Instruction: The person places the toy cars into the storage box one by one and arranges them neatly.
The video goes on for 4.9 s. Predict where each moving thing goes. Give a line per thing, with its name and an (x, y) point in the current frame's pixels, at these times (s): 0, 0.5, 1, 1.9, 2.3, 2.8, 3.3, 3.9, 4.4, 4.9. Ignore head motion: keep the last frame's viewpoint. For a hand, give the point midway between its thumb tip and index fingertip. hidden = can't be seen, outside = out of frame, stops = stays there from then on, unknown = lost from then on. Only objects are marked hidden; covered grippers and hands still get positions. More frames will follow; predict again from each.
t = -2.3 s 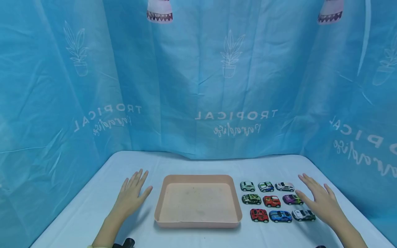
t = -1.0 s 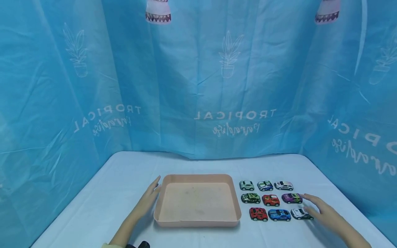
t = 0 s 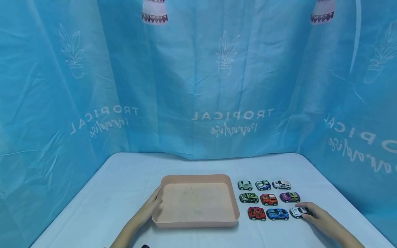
white and dark green toy car: (301, 212) (301, 212) (299, 201) (267, 187) (248, 186) (231, 191) (223, 193) (217, 194) (205, 196) (200, 202)
right hand: (297, 209) (299, 209) (297, 199) (269, 187) (249, 185) (231, 191) (223, 192) (217, 193) (205, 196) (200, 201)

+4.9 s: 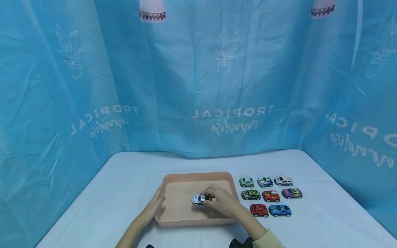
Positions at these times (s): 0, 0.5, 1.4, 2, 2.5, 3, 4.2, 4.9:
white and dark green toy car: (202, 200) (197, 202) (185, 209) (179, 211) stops
right hand: (202, 199) (197, 201) (185, 209) (179, 211) (178, 211) (181, 208) (229, 191) (259, 183)

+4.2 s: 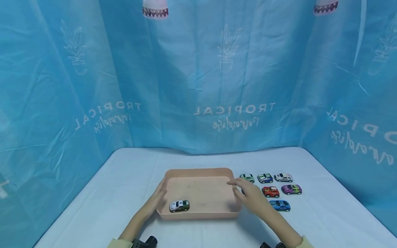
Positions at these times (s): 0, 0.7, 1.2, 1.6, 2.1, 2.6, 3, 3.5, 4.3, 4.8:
purple and lime toy car: (292, 189) (292, 189) (292, 189) (292, 189) (292, 189) (292, 191) (289, 188) (278, 188) (251, 194) (234, 191)
right hand: (230, 186) (259, 179) (281, 176) (291, 181) (291, 186) (294, 190) (289, 186) (277, 185) (252, 190) (233, 188)

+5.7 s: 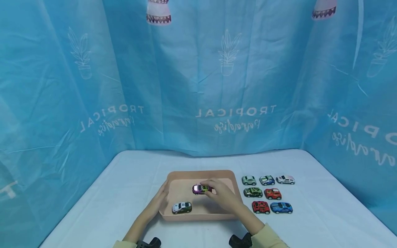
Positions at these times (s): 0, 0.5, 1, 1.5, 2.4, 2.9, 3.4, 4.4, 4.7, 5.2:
purple and lime toy car: (202, 189) (202, 191) (199, 193) (194, 194) (192, 195) (188, 194) (187, 194) (184, 196) stops
right hand: (202, 188) (202, 191) (199, 192) (194, 193) (192, 194) (189, 193) (188, 193) (183, 194) stops

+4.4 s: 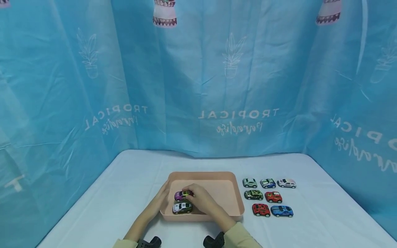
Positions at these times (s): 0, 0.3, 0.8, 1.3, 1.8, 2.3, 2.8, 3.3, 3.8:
right hand: (184, 194) (183, 195) (184, 196) (192, 192) (202, 186) (213, 185) (222, 183) (237, 181) (254, 179)

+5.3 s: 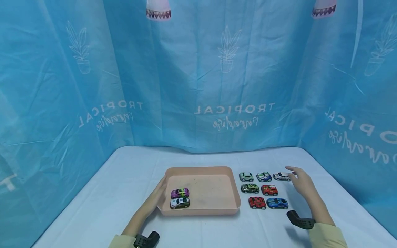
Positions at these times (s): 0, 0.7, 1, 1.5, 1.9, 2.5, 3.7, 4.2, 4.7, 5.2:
white toy car: (282, 176) (282, 176) (282, 176) (282, 176) (282, 176) (282, 177) (262, 161) (248, 160) (234, 161) (219, 164)
right hand: (289, 170) (290, 171) (287, 171) (285, 172) (285, 176) (285, 177) (263, 159) (248, 160) (235, 160) (220, 163)

